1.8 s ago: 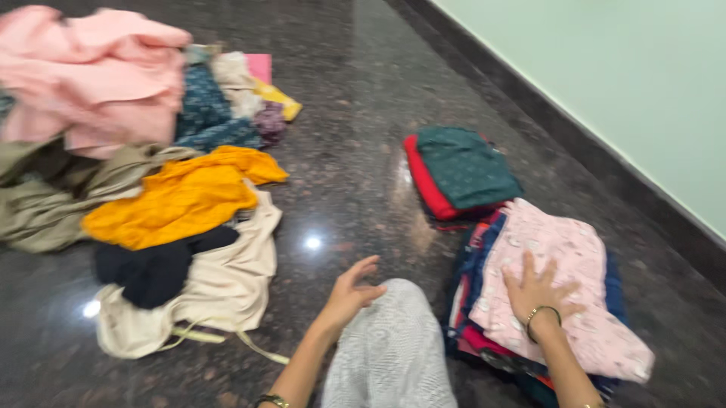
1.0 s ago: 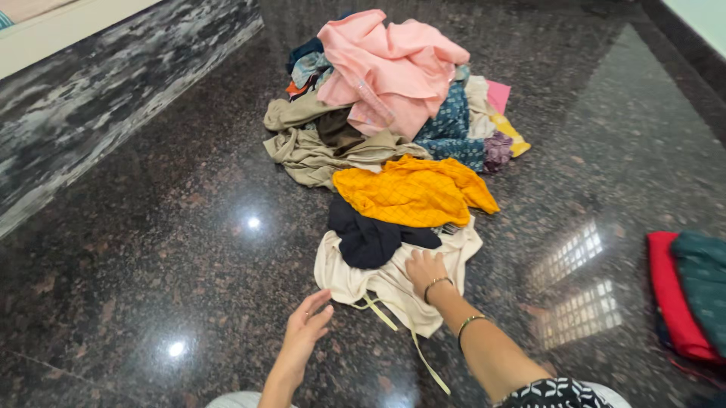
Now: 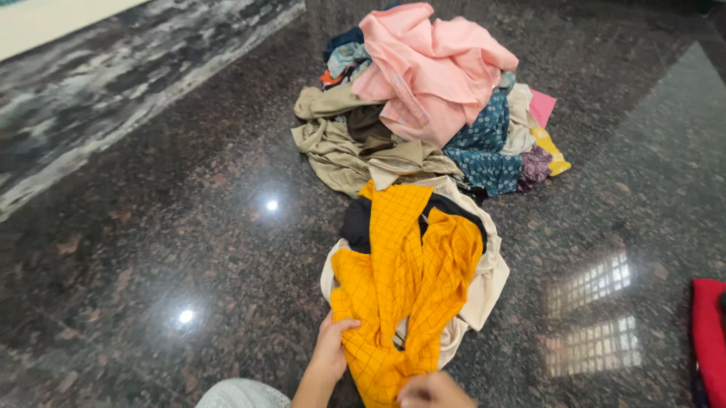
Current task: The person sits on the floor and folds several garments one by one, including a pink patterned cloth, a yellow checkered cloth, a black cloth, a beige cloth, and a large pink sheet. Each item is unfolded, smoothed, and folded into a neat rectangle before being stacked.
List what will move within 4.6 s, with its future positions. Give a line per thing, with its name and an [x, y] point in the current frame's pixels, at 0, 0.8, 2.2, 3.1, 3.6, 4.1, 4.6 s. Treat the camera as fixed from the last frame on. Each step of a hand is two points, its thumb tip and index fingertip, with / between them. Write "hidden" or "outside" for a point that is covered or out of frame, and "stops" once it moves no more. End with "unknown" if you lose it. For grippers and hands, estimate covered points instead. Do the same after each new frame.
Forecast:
yellow checkered pants: [403, 289] [426, 314] hidden outside hidden outside outside
left hand: [357, 320]/[355, 298] [409, 390]/[394, 337] unknown
right hand: [401, 406]/[397, 401] [400, 365]/[399, 320] unknown

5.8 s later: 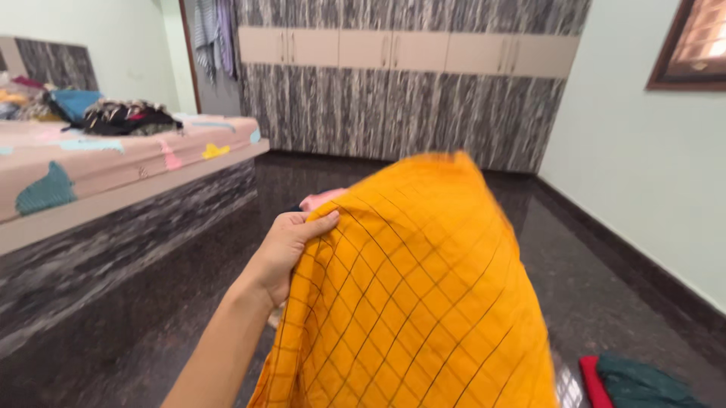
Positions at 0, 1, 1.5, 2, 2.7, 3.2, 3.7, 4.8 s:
yellow checkered pants: [414, 289] [385, 306] [416, 341] [395, 357] [296, 336] [166, 351] outside hidden
left hand: [331, 216]/[343, 225] [286, 248]/[290, 236] [332, 263]/[329, 226] [307, 247]/[323, 246] [203, 294]/[220, 273] [61, 290]/[49, 284] outside unknown
right hand: [509, 245]/[482, 236] [469, 242]/[457, 242] [486, 247]/[476, 243] [481, 249]/[475, 249] [390, 253]/[386, 223] [243, 253]/[244, 251] outside outside

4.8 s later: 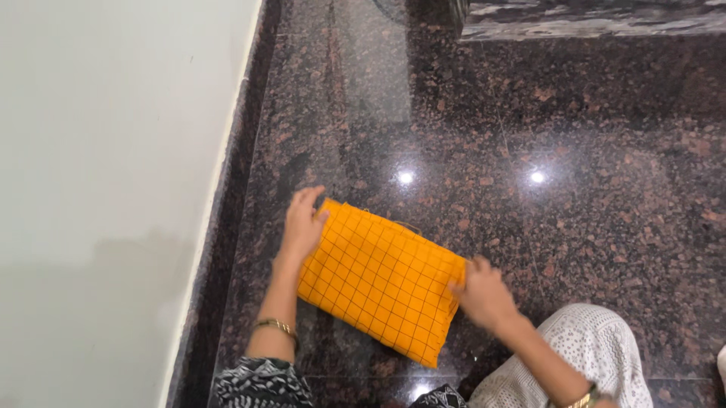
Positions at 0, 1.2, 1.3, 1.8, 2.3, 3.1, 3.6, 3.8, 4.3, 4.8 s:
yellow checkered pants: [380, 280] outside hidden hidden hidden hidden hidden hidden hidden hidden
left hand: [324, 213]/[320, 190] outside outside unknown
right hand: [452, 283]/[468, 260] outside outside unknown

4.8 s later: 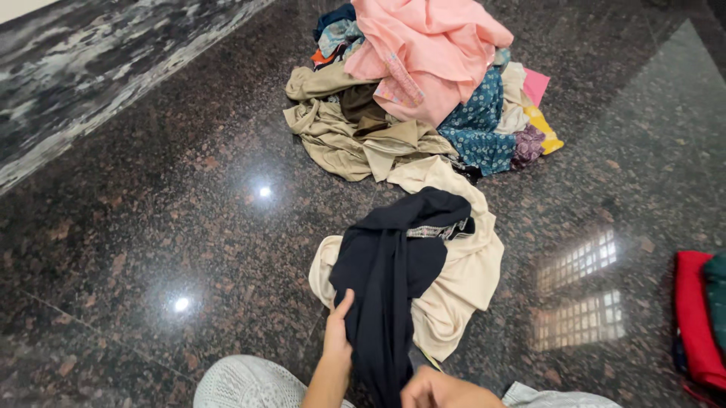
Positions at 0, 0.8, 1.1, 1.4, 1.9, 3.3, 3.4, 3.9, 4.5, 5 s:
black pants with embroidered trim: [388, 278] [428, 361] [420, 346] [416, 361] outside [625, 292] [657, 239] outside outside outside
left hand: [355, 294]/[355, 286] outside/[375, 381] [357, 406]/[360, 377] [346, 380]/[351, 357] [351, 317]/[373, 313] [287, 67]/[296, 113] outside/[321, 14] unknown
right hand: outside [472, 369]/[467, 362] [416, 343]/[404, 335] [391, 311]/[387, 303] [505, 339]/[497, 333] outside outside unknown

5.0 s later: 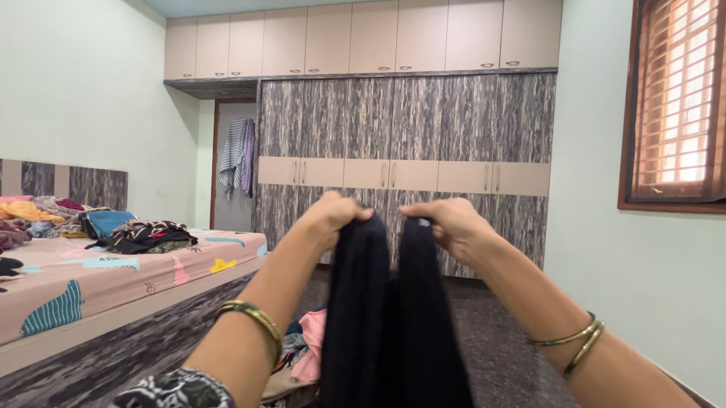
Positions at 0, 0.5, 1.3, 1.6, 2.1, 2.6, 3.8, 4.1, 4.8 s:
black pants with embroidered trim: [391, 317] [392, 289] [402, 312] [411, 306] [416, 312] outside outside outside outside
left hand: [370, 209]/[368, 213] [381, 191]/[382, 178] [340, 275]/[332, 293] [370, 343]/[353, 331] [346, 340]/[354, 339] [344, 369]/[362, 363] [310, 395]/[299, 378] [308, 388]/[285, 344] outside/[341, 371]
right hand: [408, 212]/[411, 212] [380, 204]/[386, 183] [404, 186]/[370, 188] [418, 179]/[388, 180] [433, 194]/[412, 188] [492, 332]/[476, 329] [468, 393]/[460, 396] [474, 395]/[465, 383] outside

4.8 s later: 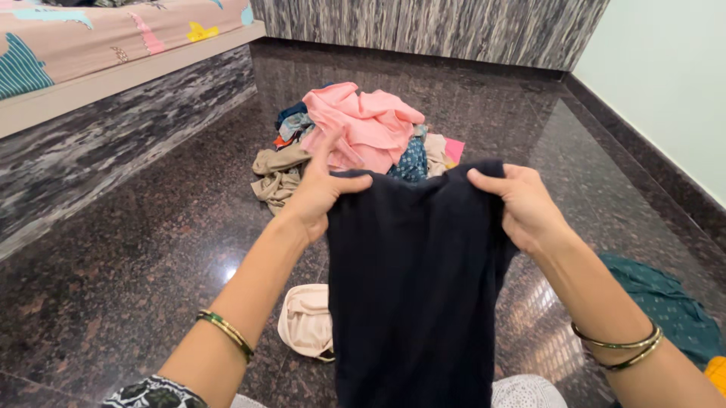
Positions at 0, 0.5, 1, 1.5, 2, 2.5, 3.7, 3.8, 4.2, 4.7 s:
black pants with embroidered trim: [414, 278] [394, 223] [388, 261] [382, 248] [369, 252] [313, 281] [353, 351] [345, 346] [339, 363] [344, 360]
left hand: [369, 182]/[346, 126] [343, 138]/[338, 133] [327, 167]/[328, 159] [336, 179]/[341, 146] [313, 173]/[326, 145] [289, 222]/[275, 203] [301, 337]/[296, 331] [288, 333]/[296, 342] [302, 358]/[289, 350] [315, 359]/[315, 359]
right hand: [473, 170]/[468, 166] [477, 157]/[502, 138] [448, 169]/[450, 143] [454, 186]/[457, 165] [421, 222]/[394, 186] [318, 231]/[297, 181] [389, 347]/[380, 290] [340, 361]/[328, 299] [378, 364]/[384, 353] [367, 348]/[356, 345]

